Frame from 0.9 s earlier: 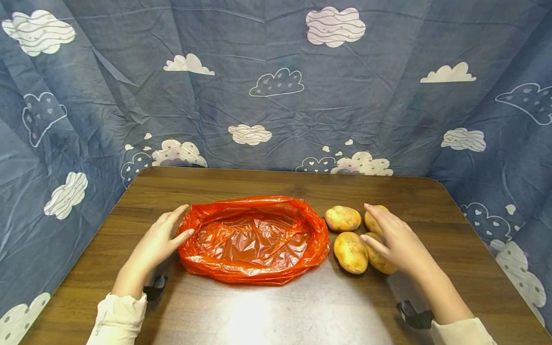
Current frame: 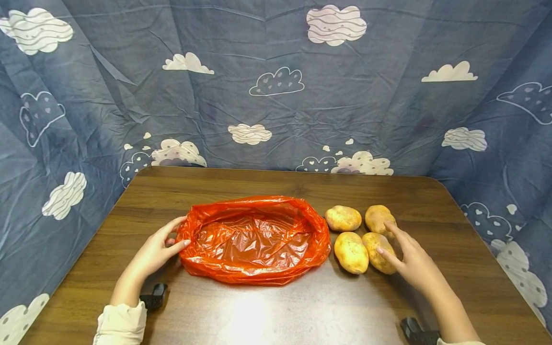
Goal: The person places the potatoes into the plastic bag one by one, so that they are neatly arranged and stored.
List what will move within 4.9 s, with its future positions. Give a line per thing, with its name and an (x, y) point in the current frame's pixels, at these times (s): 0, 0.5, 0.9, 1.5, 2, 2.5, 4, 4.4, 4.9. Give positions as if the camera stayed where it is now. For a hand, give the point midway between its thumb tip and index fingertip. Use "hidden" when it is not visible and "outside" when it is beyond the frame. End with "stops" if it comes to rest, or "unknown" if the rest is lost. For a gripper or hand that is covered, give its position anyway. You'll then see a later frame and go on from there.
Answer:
yellow potato: (379, 253) (379, 253) (381, 252) (376, 241) (356, 230) (330, 225) (243, 232) (228, 234) (214, 238)
right hand: (387, 235) (386, 244) (388, 242) (384, 235) (365, 224) (339, 219) (252, 226) (237, 227) (222, 229)

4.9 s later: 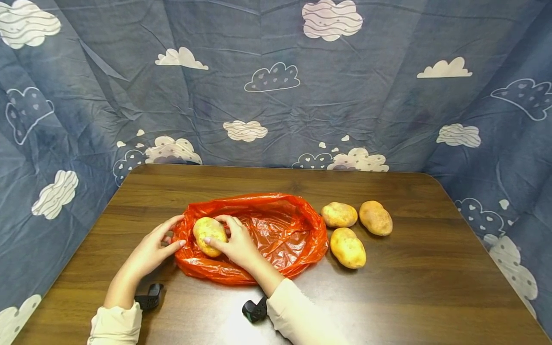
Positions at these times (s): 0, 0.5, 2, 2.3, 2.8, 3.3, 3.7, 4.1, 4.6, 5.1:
right hand: (219, 228) (216, 232) (246, 220) (267, 218) (301, 215) (329, 219) (346, 224) (360, 232) (356, 240) (355, 240)

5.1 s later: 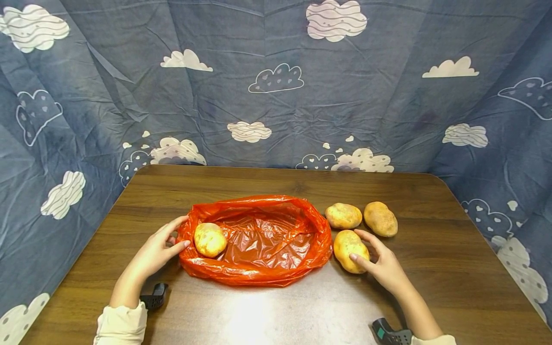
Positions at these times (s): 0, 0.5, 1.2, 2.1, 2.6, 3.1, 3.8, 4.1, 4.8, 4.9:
yellow potato: (351, 251) (353, 246) (347, 242) (324, 233) (296, 231) (270, 228) (246, 228) (240, 231) (237, 236) (237, 236)
right hand: (360, 241) (364, 238) (358, 236) (335, 228) (307, 226) (280, 221) (253, 221) (249, 222) stops

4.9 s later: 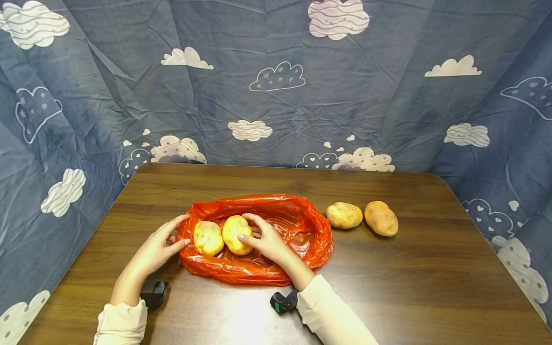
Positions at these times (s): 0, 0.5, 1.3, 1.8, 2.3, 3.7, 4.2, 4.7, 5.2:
brownish yellow potato: (381, 218) (381, 218) (381, 218) (381, 218) (381, 218) (381, 218) (379, 219) (381, 215) (372, 208)
right hand: (250, 224) (252, 223) (270, 218) (300, 212) (334, 207) (396, 210) (391, 215) (392, 213) (384, 207)

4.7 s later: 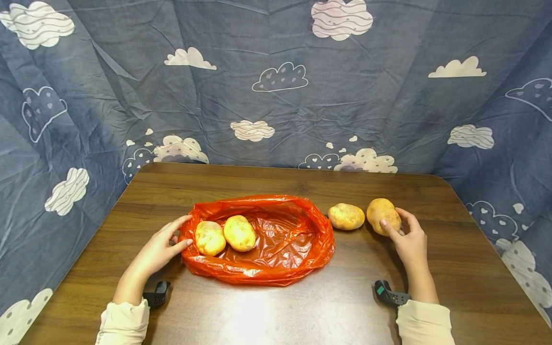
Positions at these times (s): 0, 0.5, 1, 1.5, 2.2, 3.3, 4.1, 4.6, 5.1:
brownish yellow potato: (384, 217) (374, 210) (357, 206) (338, 209) (295, 225) (270, 227) (269, 233) stops
right hand: (395, 214) (387, 209) (371, 206) (352, 210) (310, 226) (282, 224) (280, 228) (284, 224) (301, 214)

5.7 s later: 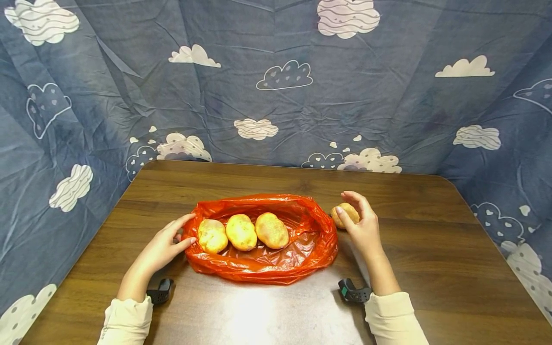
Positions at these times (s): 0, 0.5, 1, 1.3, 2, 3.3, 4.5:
yellow potato: (347, 216) (347, 216) (350, 217) (351, 218) (353, 217) (300, 225) (301, 224)
right hand: (348, 201) (365, 205) (363, 210) (363, 212) (363, 211) (310, 220) (309, 219)

